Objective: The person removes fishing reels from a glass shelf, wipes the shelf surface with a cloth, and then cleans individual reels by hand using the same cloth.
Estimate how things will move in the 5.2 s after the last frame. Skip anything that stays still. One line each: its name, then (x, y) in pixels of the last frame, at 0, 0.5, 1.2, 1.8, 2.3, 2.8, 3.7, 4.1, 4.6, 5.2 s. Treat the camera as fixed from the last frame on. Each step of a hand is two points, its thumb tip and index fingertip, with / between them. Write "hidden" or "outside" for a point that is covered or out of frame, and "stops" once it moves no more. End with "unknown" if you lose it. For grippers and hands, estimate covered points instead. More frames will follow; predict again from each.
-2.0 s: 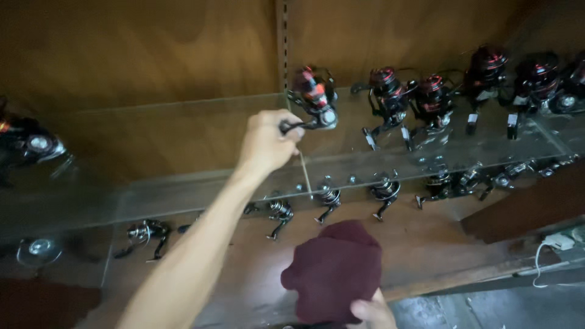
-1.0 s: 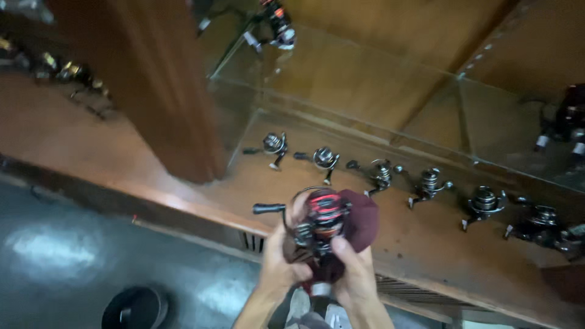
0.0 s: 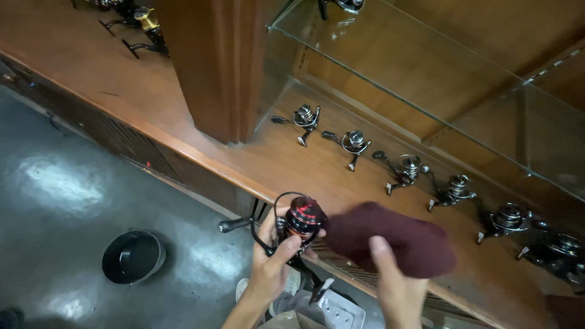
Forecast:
black and red fishing reel: (298, 227) (293, 225) (290, 227) (298, 233) (302, 232) (298, 228) (286, 225) (285, 219) (284, 220) (288, 222)
maroon cloth: (391, 239) (357, 238) (369, 235) (351, 222) (355, 221) (347, 223) (352, 216) (340, 226) (339, 227) (344, 218)
left hand: (298, 242)/(295, 212) (301, 243)/(298, 216) (291, 241)/(294, 211) (296, 246)/(303, 212) (308, 250)/(298, 217) (296, 242)/(298, 212) (292, 244)/(288, 205) (294, 240)/(288, 206) (296, 242)/(283, 204) (297, 243)/(278, 208)
right hand: (378, 246)/(392, 223) (333, 252)/(336, 228) (376, 233)/(387, 212) (335, 247)/(345, 211) (343, 248)/(356, 210) (324, 264)/(330, 218) (338, 238)/(348, 201) (317, 254)/(317, 226) (319, 256)/(322, 225) (336, 233)/(330, 208)

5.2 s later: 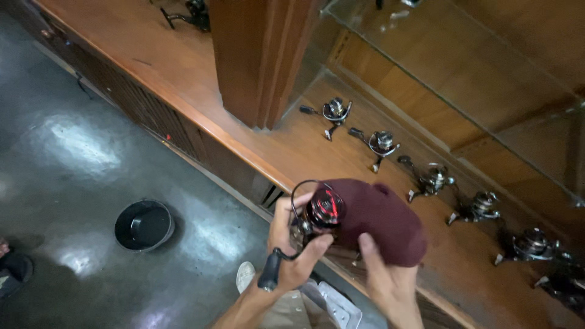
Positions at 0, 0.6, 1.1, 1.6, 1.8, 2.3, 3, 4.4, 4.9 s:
black and red fishing reel: (319, 217) (322, 220) (325, 225) (317, 232) (324, 237) (313, 228) (316, 236) (329, 245) (334, 259)
maroon cloth: (379, 221) (381, 227) (382, 229) (388, 230) (384, 232) (380, 248) (366, 227) (390, 231) (385, 225)
left hand: (326, 240)/(310, 201) (333, 239)/(314, 204) (330, 239)/(314, 213) (333, 248)/(308, 214) (339, 263)/(320, 225) (327, 252)/(307, 213) (318, 242)/(321, 214) (334, 274)/(335, 223) (337, 288)/(350, 240)
right hand: (369, 235)/(364, 209) (355, 248)/(372, 215) (356, 251)/(373, 221) (381, 252)/(394, 227) (362, 262)/(374, 224) (359, 270)/(381, 240) (360, 264)/(372, 233) (380, 260)/(387, 228) (378, 261)/(377, 233)

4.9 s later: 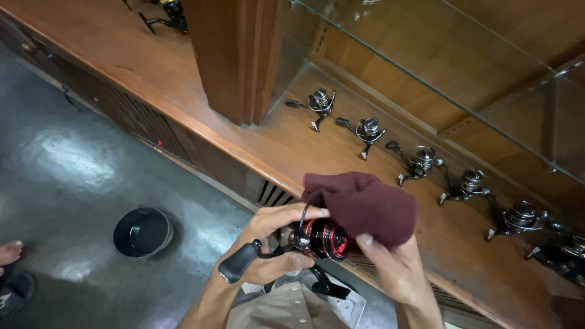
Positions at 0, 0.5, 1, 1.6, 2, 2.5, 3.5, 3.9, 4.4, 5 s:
black and red fishing reel: (314, 239) (291, 219) (290, 205) (290, 198) (305, 197) (349, 184) (401, 172) (412, 171) (422, 163) (422, 148)
maroon cloth: (367, 206) (357, 222) (362, 204) (361, 207) (370, 197) (394, 181) (423, 163) (419, 166) (444, 165) (473, 156)
left hand: (316, 264)/(329, 220) (308, 238)/(311, 196) (290, 231)/(296, 186) (295, 222)/(295, 180) (311, 224)/(309, 180) (356, 211)/(353, 170) (418, 191)/(407, 158) (431, 193)/(421, 160) (431, 184)/(422, 151) (430, 168)/(415, 136)
right hand: (362, 241)/(361, 214) (349, 228)/(340, 208) (353, 230)/(358, 206) (337, 232)/(341, 208) (354, 219)/(357, 201) (386, 206)/(382, 180) (424, 190)/(417, 176) (420, 200)/(412, 182) (430, 189)/(427, 170) (499, 170)/(496, 150)

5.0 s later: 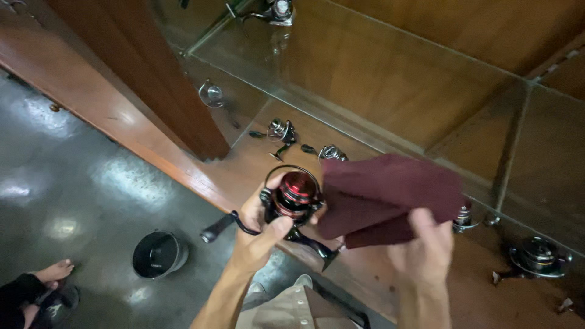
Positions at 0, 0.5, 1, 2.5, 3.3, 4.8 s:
black and red fishing reel: (291, 201) (280, 207) (224, 182) (146, 165) (175, 162) (155, 141)
maroon cloth: (386, 198) (336, 190) (265, 182) (241, 174) (260, 192) (235, 186)
left hand: (290, 227)/(291, 186) (262, 213)/(273, 186) (207, 169)/(219, 165) (150, 149)/(174, 141) (172, 153)/(200, 135) (141, 150)/(177, 126)
right hand: (413, 217)/(416, 189) (322, 198)/(320, 198) (245, 217)/(256, 203) (220, 205)/(241, 197) (240, 219)/(246, 195) (215, 216)/(227, 187)

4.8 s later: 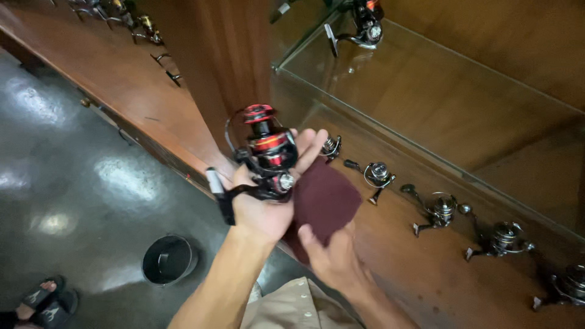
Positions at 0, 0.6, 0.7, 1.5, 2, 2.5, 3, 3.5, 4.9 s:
black and red fishing reel: (271, 155) (315, 162) (318, 165) (282, 167) (281, 162) (282, 156) (280, 159) (288, 167) (293, 201)
maroon cloth: (324, 203) (336, 217) (335, 219) (346, 204) (337, 192) (311, 189) (330, 187) (308, 201) (321, 200)
left hand: (258, 163)/(292, 141) (316, 208)/(278, 152) (294, 189)/(287, 148) (270, 183)/(300, 146) (260, 172)/(287, 146) (268, 173)/(278, 144) (266, 173)/(275, 144) (271, 187)/(281, 151) (263, 208)/(292, 154)
right hand: (305, 232)/(312, 203) (333, 175)/(333, 182) (340, 175)/(341, 180) (340, 210)/(349, 184) (328, 214)/(362, 173) (300, 206)/(317, 156) (323, 207)/(331, 181) (290, 220)/(325, 157) (323, 198)/(309, 160)

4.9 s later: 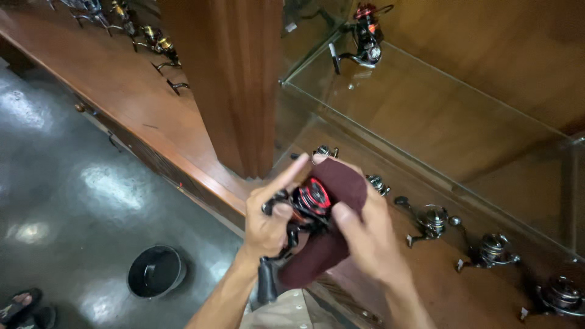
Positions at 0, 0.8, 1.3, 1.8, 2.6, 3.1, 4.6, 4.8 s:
black and red fishing reel: (306, 206) (285, 183) (297, 163) (278, 154) (274, 168) (274, 165) (316, 195) (322, 185)
maroon cloth: (335, 206) (361, 190) (340, 185) (314, 206) (325, 207) (328, 236) (361, 211) (328, 212)
left hand: (282, 211)/(303, 161) (266, 171)/(291, 162) (272, 158)/(297, 150) (263, 159)/(267, 138) (270, 173)/(274, 153) (272, 179)/(258, 144) (308, 223)/(309, 176) (313, 221)/(311, 176)
right hand: (338, 204)/(322, 168) (390, 175)/(398, 159) (348, 211)/(349, 186) (305, 222)/(309, 214) (331, 208)/(336, 192) (341, 222)/(343, 206) (346, 212)/(356, 210) (319, 219)/(322, 213)

